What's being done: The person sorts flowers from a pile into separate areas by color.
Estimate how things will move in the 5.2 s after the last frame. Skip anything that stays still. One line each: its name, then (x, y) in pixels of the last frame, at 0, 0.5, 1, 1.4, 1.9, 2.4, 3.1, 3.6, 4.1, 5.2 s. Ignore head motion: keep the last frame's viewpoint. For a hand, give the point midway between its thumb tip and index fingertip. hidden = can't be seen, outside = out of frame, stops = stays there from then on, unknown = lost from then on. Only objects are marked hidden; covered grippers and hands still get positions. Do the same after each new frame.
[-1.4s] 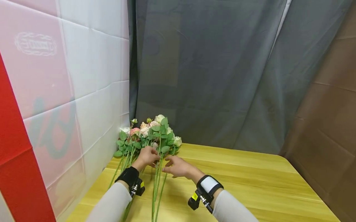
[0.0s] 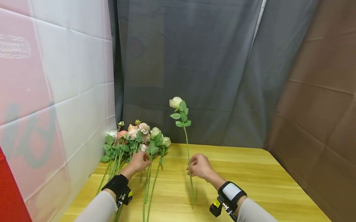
cream rose with leafy stem: (186, 134) (234, 139) (280, 150) (286, 160) (284, 171) stops
cream rose with leafy stem: (153, 152) (153, 152) (153, 152) (153, 152) (150, 149) (151, 147) (172, 145) (189, 146) (193, 145) (272, 151)
left hand: (155, 160) (148, 168) (148, 164) (148, 164) (147, 161) (149, 158) (173, 159) (192, 161) (185, 160) (151, 175)
right hand: (193, 167) (242, 173) (290, 186) (302, 194) (305, 196) unknown

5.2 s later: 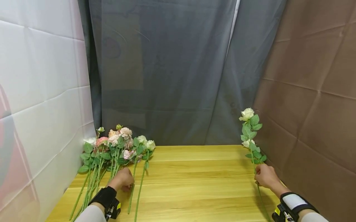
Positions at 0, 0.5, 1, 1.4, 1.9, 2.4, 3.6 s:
cream rose with leafy stem: (251, 148) (253, 158) (254, 167) stops
cream rose with short stem: (136, 160) (136, 160) (136, 160) (136, 158) (137, 154) (150, 148) (171, 141)
left hand: (135, 182) (135, 181) (134, 181) (135, 179) (139, 175) (152, 172) (174, 168)

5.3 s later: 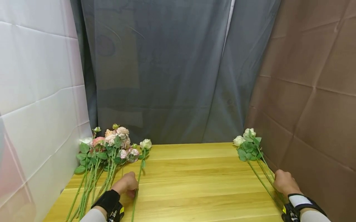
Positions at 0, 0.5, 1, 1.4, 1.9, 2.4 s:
cream rose with long sparse stem: (141, 169) (142, 168) (145, 161) (161, 155) (175, 148) (181, 147)
left hand: (140, 186) (142, 186) (146, 181) (164, 176) (182, 172) (178, 168)
right hand: (282, 183) (280, 186) (270, 179) (223, 175) (184, 192) (192, 188)

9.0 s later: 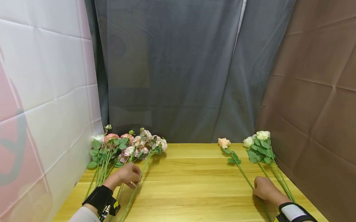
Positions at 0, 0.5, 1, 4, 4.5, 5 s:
blush peach flower spray with bud: (146, 164) (146, 150) (166, 148) (232, 167) stops
coral pink flower spray with bud: (109, 157) (109, 157) (109, 157) (110, 157) (112, 143) (150, 141)
left hand: (143, 180) (151, 171) (173, 169) (115, 173) (119, 160) (156, 161)
right hand: (262, 190) (242, 179) (188, 186) (249, 189) (242, 179) (201, 178)

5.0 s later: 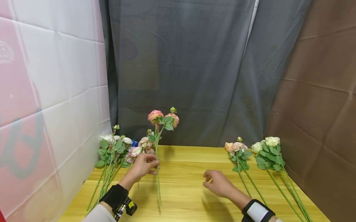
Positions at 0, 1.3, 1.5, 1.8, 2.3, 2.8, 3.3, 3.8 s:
coral pink flower spray with bud: (157, 142) (194, 149) (197, 155) (197, 167) stops
pale pink flower spray with bud: (130, 166) (130, 166) (130, 166) (130, 166) (129, 168) (122, 155) (130, 148) (168, 147)
left hand: (162, 162) (152, 171) (134, 174) (126, 180) (124, 185) (120, 172) (134, 166) (173, 169)
right hand: (207, 182) (206, 189) (213, 191) (213, 196) (213, 196) (212, 196) (203, 184) (179, 183)

